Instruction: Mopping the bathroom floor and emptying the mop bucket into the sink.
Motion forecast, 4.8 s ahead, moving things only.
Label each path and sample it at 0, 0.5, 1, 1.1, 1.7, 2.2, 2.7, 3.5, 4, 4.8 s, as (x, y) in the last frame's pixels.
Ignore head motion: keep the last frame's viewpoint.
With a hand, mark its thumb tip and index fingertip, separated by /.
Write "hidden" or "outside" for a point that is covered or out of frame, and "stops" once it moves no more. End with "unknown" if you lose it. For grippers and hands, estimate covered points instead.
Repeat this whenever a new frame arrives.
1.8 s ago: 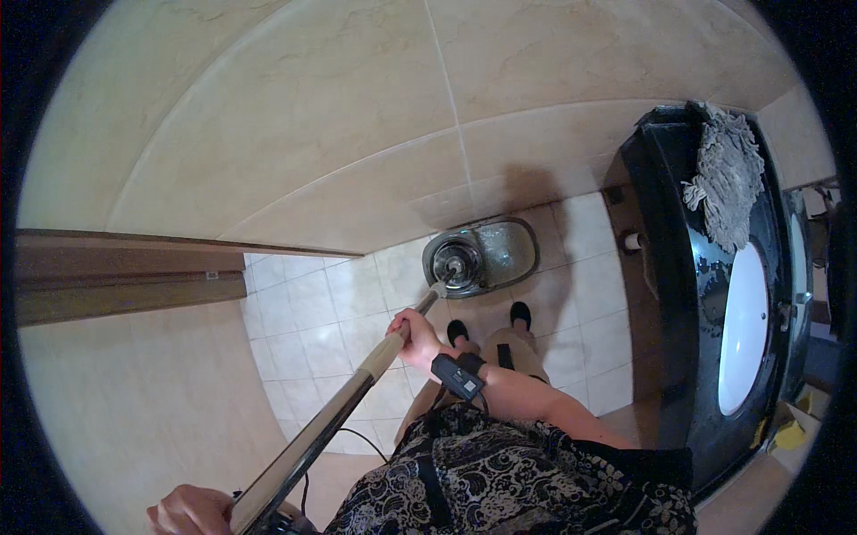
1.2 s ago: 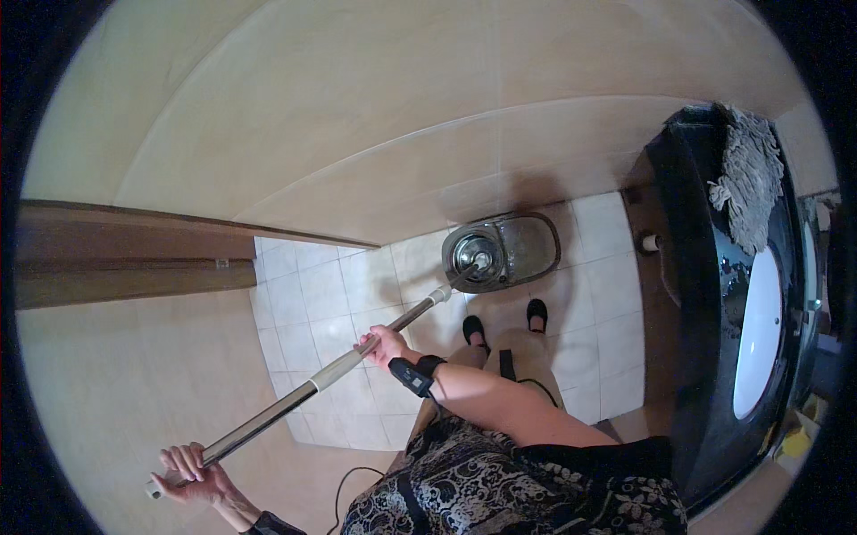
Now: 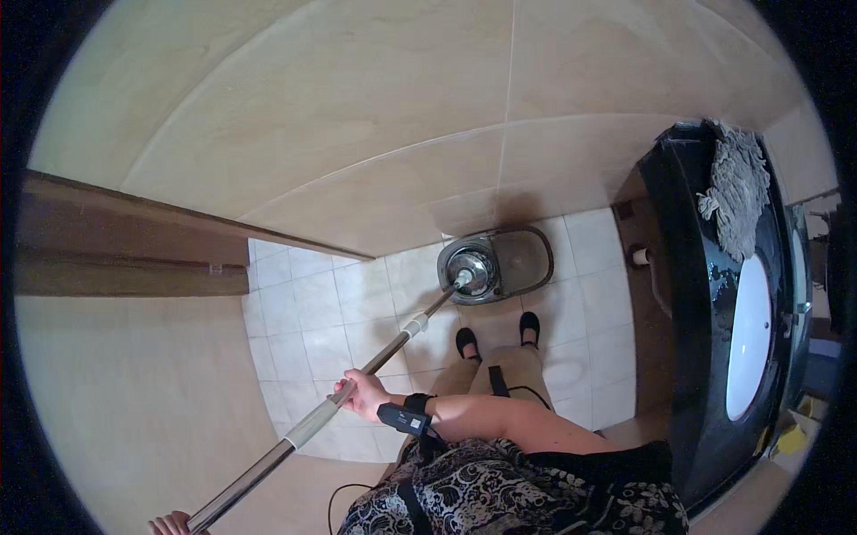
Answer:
spin mop with metal pole and grey head: (368, 370) (409, 366) (450, 311) (448, 306) (433, 306) (448, 286) (428, 278) (450, 289) (452, 280) (320, 371)
right hand: (347, 372)/(348, 377) (410, 320)/(409, 326) (430, 303)/(433, 306) (431, 303)/(433, 306) (445, 285)/(443, 290) (433, 280)/(429, 288) (412, 283)/(404, 290) (440, 276)/(433, 284) (558, 307)/(554, 313) (612, 324)/(611, 329)

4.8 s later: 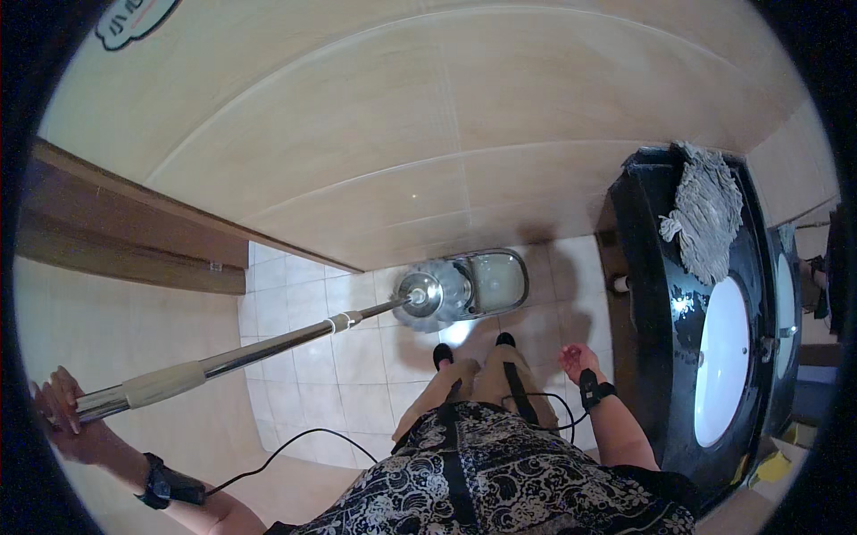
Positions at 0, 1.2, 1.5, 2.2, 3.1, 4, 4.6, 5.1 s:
spin mop with metal pole and grey head: (281, 344) (319, 276) (317, 273) (327, 284) stops
brown and cream mop bucket with steel spinner: (477, 284) (477, 284) (477, 284) (477, 284) (474, 289) (503, 333) (590, 417) (689, 458)
right hand: (574, 345)/(573, 348) (555, 389)/(555, 392) (560, 405)/(565, 411) (552, 347)/(553, 349) (524, 310)/(526, 306) (568, 374)/(569, 365) (669, 435)/(666, 417) (713, 435)/(704, 426)

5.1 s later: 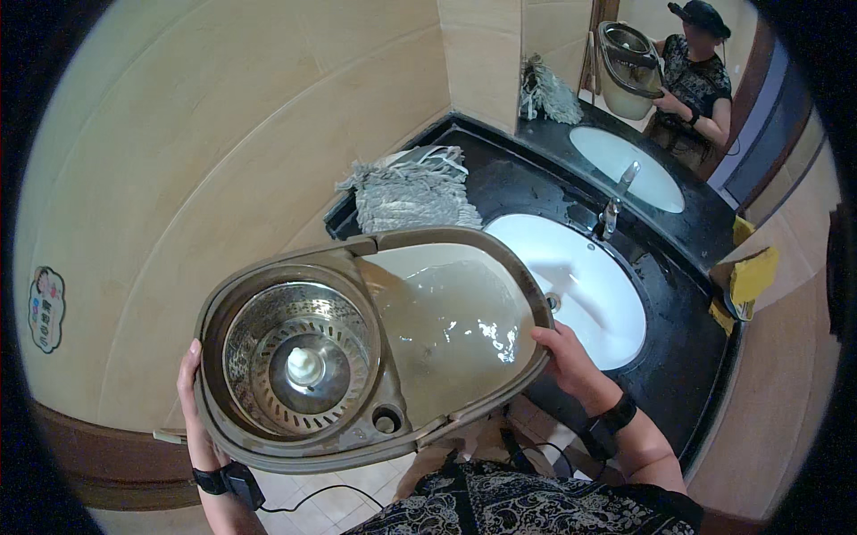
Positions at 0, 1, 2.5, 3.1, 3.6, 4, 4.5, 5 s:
brown and cream mop bucket with steel spinner: (375, 348) (470, 303) (533, 287) (549, 276) (536, 260) (522, 238) (527, 205) (545, 166)
left hand: (187, 343)/(216, 329) (224, 278)/(267, 239) (389, 128)/(407, 157) (465, 97)/(453, 122) (451, 63)/(439, 94) (481, 33)/(453, 55) (574, 32)/(534, 44) (635, 30)/(615, 36)
right hand: (534, 329)/(524, 330) (566, 319)/(547, 323) (585, 317)/(565, 326) (593, 313)/(576, 321) (585, 310)/(566, 317) (564, 316)/(545, 322) (550, 315)/(532, 321) (541, 309)/(519, 311)

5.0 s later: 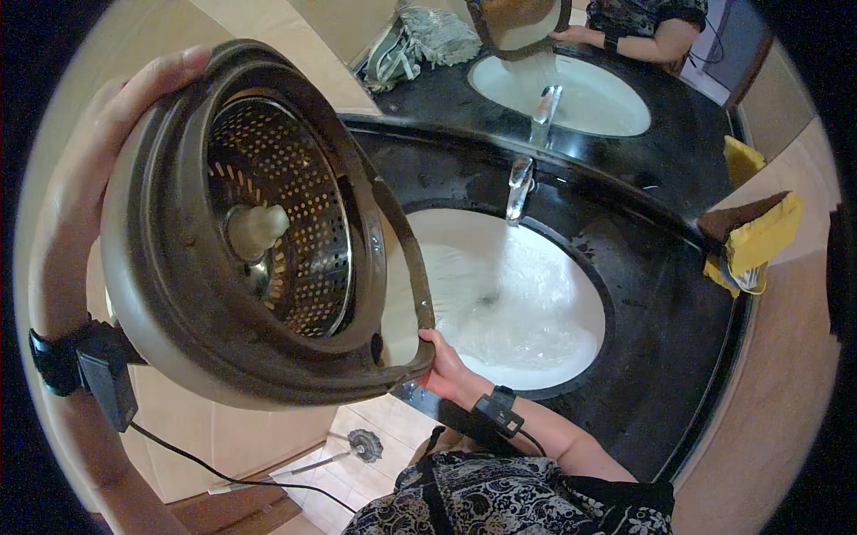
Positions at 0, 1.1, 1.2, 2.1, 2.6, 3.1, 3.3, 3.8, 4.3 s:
brown and cream mop bucket with steel spinner: (272, 241) (341, 293) (368, 303) (411, 306) (425, 297) (334, 269) (314, 251) (319, 247) (389, 284)
left hand: (148, 77)/(187, 67) (153, 218)/(170, 249) (179, 256)/(190, 286) (266, 337)/(276, 353) (262, 313)/(292, 310) (146, 170)/(180, 168) (220, 49)/(246, 64) (330, 38)/(321, 77) (201, 239)/(208, 259)
right hand: (420, 332)/(397, 337) (510, 298)/(496, 308) (531, 279)/(516, 288) (537, 208)/(551, 206) (572, 265)/(570, 258) (499, 314)/(492, 290) (467, 333)/(456, 315) (452, 351)/(440, 333) (551, 281)/(543, 262)

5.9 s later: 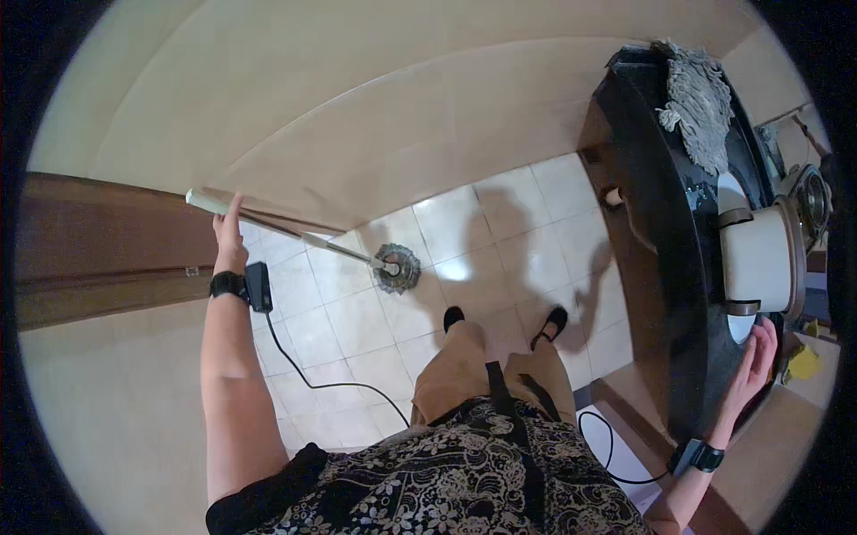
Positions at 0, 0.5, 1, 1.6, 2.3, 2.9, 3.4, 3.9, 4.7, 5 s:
spin mop with metal pole and grey head: (305, 238) (304, 239) (362, 250) (522, 392) (493, 357) (468, 354) (419, 348) (466, 321) (350, 365) (430, 360)
left hand: (243, 201)/(224, 213) (228, 204)/(233, 210) (343, 217)/(345, 226) outside outside/(421, 525) outside (283, 475)/(290, 480) (396, 436)/(389, 431) (214, 508)/(233, 512) (300, 473)/(302, 472)
right hand: (755, 340)/(756, 328) (694, 373)/(693, 366) (579, 369)/(576, 361) (530, 367)/(518, 365) (462, 322)/(455, 328) (453, 325)/(443, 328) (408, 323)/(405, 328) (463, 300)/(466, 301) (325, 367)/(325, 370) (423, 333)/(417, 334)

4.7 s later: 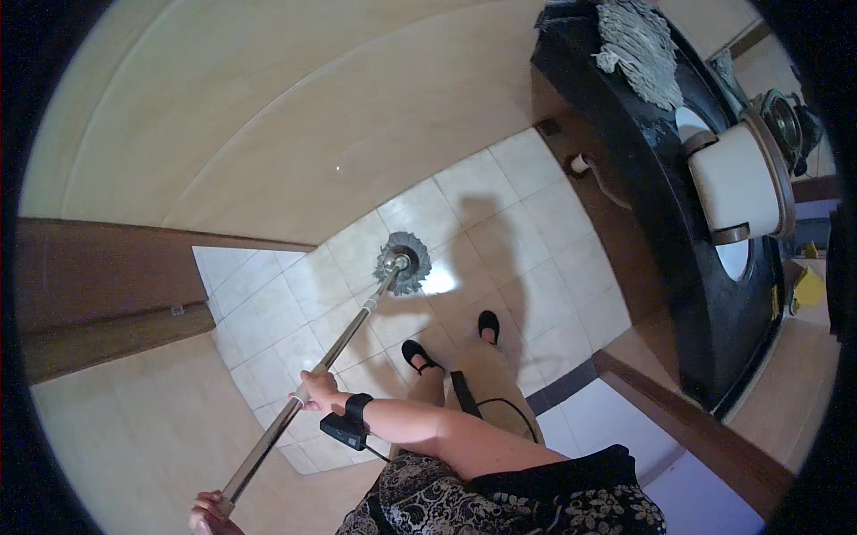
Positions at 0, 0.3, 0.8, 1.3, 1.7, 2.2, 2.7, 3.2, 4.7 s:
spin mop with metal pole and grey head: (324, 365) (401, 346) (511, 345) (316, 443) (330, 473) (517, 424) (401, 427) (297, 431) (516, 402)
left hand: (198, 519)/(218, 523) (263, 469)/(270, 472) (446, 440)/(435, 443) outside outside (466, 512)/(460, 511) (339, 528)/(333, 526) outside (458, 489)/(451, 489)
right hand: (301, 372)/(304, 376) (394, 323)/(389, 326) (508, 317)/(505, 321) (298, 432)/(300, 432) (317, 450)/(317, 449) (517, 389)/(518, 389) (405, 399)/(416, 391) (292, 432)/(302, 432) (518, 370)/(512, 369)

